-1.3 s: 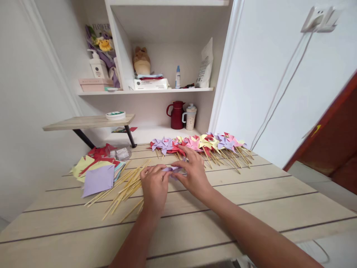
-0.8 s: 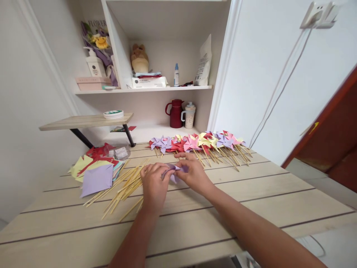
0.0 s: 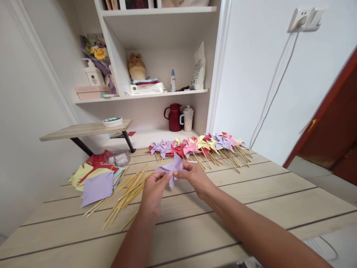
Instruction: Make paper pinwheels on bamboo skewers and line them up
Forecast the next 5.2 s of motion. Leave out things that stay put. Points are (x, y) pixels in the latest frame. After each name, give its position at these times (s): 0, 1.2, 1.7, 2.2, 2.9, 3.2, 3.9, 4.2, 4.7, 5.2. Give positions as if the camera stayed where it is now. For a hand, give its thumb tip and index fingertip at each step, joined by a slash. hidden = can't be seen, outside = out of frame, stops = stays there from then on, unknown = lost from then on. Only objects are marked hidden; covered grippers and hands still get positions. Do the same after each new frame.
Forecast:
purple paper pinwheel: (172, 169) (168, 170) (172, 171) (173, 171) (155, 164) (153, 167) (152, 167) (153, 169) (156, 168) (156, 168)
left hand: (173, 172)/(172, 172) (167, 172)/(166, 174) (171, 174)/(171, 175) (172, 173)/(171, 174) (155, 167)/(153, 168) (153, 168)/(152, 169) (153, 168)/(152, 171) (155, 169)/(153, 170) (156, 169)/(154, 171) (158, 169)/(156, 172)
right hand: (173, 173)/(174, 172) (178, 162)/(175, 165) (173, 172)/(174, 173) (173, 172)/(175, 174) (182, 168)/(184, 173) (179, 177)/(175, 175) (176, 176)/(174, 179) (178, 196)/(178, 198) stops

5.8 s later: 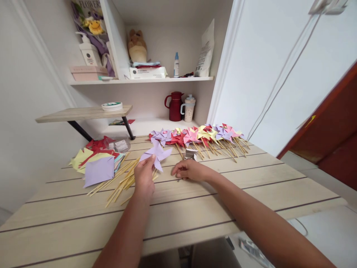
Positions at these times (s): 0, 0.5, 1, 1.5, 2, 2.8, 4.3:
purple paper pinwheel: (157, 154) (157, 154) (156, 155) (157, 155) (160, 154) (166, 152) (150, 152)
left hand: (157, 155)/(155, 157) (157, 155)/(155, 157) (157, 155)/(155, 157) (158, 156)/(156, 157) (161, 156)/(158, 157) (167, 154)/(164, 154) (149, 154)/(148, 155)
right hand: (179, 176)/(173, 178) (181, 183)/(178, 180) (181, 182)/(178, 180) (181, 182)/(180, 182) (179, 161)/(180, 162) (177, 155)/(178, 157) (171, 177)/(169, 179)

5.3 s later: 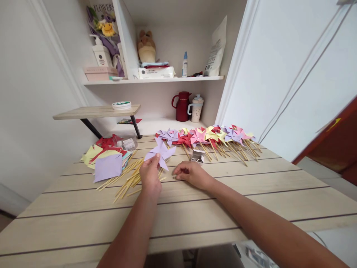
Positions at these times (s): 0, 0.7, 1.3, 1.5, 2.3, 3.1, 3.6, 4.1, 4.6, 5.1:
purple paper pinwheel: (161, 153) (165, 154) (167, 154) stops
left hand: (161, 153)/(160, 156) (166, 155)/(163, 157) (168, 155)/(165, 158) stops
right hand: (176, 178)/(174, 177) (181, 187)/(182, 187) (181, 179)/(179, 182) (179, 176)/(175, 179) (182, 178)/(178, 179) (181, 173)/(177, 175) (183, 186)/(182, 187) (184, 178)/(181, 179) (181, 174)/(176, 173) (180, 177)/(176, 176)

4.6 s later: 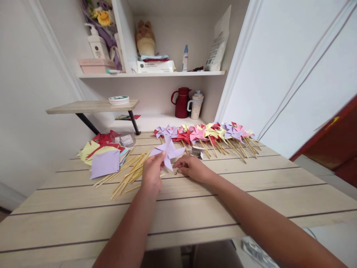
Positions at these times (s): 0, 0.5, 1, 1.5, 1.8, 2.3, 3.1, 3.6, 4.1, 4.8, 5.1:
purple paper pinwheel: (167, 150) (168, 151) (169, 151) (167, 151) (164, 148) (175, 149) (180, 151) stops
small metal thumbtack: (176, 173) (176, 173) (178, 168) (180, 163) (181, 159) (183, 154) (182, 156) (182, 155) (182, 156) hidden hidden
left hand: (168, 151)/(165, 155) (168, 152)/(165, 155) (169, 152)/(166, 155) (167, 151)/(165, 154) (164, 149)/(162, 152) (174, 151)/(172, 151) (178, 155)/(178, 155) (178, 154)/(177, 155) (178, 155)/(177, 155) (178, 154)/(177, 153) (177, 154)/(176, 153)
right hand: (180, 171)/(174, 169) (178, 174)/(174, 173) (179, 174)/(176, 174) (181, 172)/(179, 174) (182, 158)/(182, 161) (184, 153)/(183, 155) (182, 154)/(183, 158) (182, 154)/(184, 158) (182, 154)/(185, 157) (182, 154)/(184, 153) (182, 153)/(187, 140)

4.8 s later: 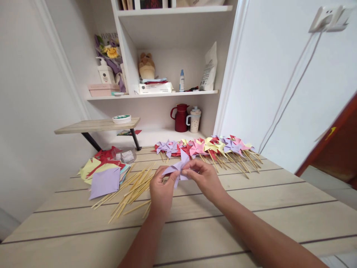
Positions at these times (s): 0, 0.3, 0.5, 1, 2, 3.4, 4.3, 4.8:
purple paper pinwheel: (178, 167) (179, 167) (179, 167) (182, 167) (184, 175) (183, 171) (186, 180) (185, 178)
left hand: (178, 171)/(177, 170) (177, 171)/(176, 170) (177, 171)/(176, 170) (178, 171)/(179, 174) (176, 177)/(185, 175) (176, 174)/(180, 173) (181, 179)/(186, 177) (177, 178)/(185, 176)
right hand: (182, 171)/(184, 171) (182, 171)/(187, 157) (182, 170)/(187, 149) (182, 172)/(181, 170) (185, 171)/(185, 172) (183, 172)/(187, 162) (185, 173)/(189, 173) (186, 173)/(186, 173)

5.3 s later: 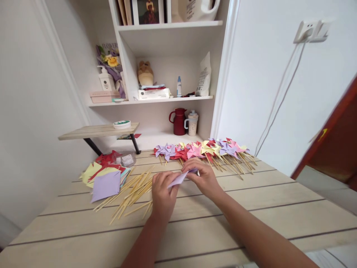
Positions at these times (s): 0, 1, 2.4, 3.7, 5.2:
purple paper pinwheel: (181, 177) (194, 165) (188, 171) (186, 171) (185, 172)
left hand: (179, 180)/(182, 174) (160, 176)/(164, 174) (144, 183)/(146, 178) (148, 184)/(150, 186) (147, 179)/(150, 180)
right hand: (184, 173)/(184, 173) (194, 166)/(194, 165) (186, 174)/(187, 173) (185, 175)/(185, 175) (183, 176)/(184, 174)

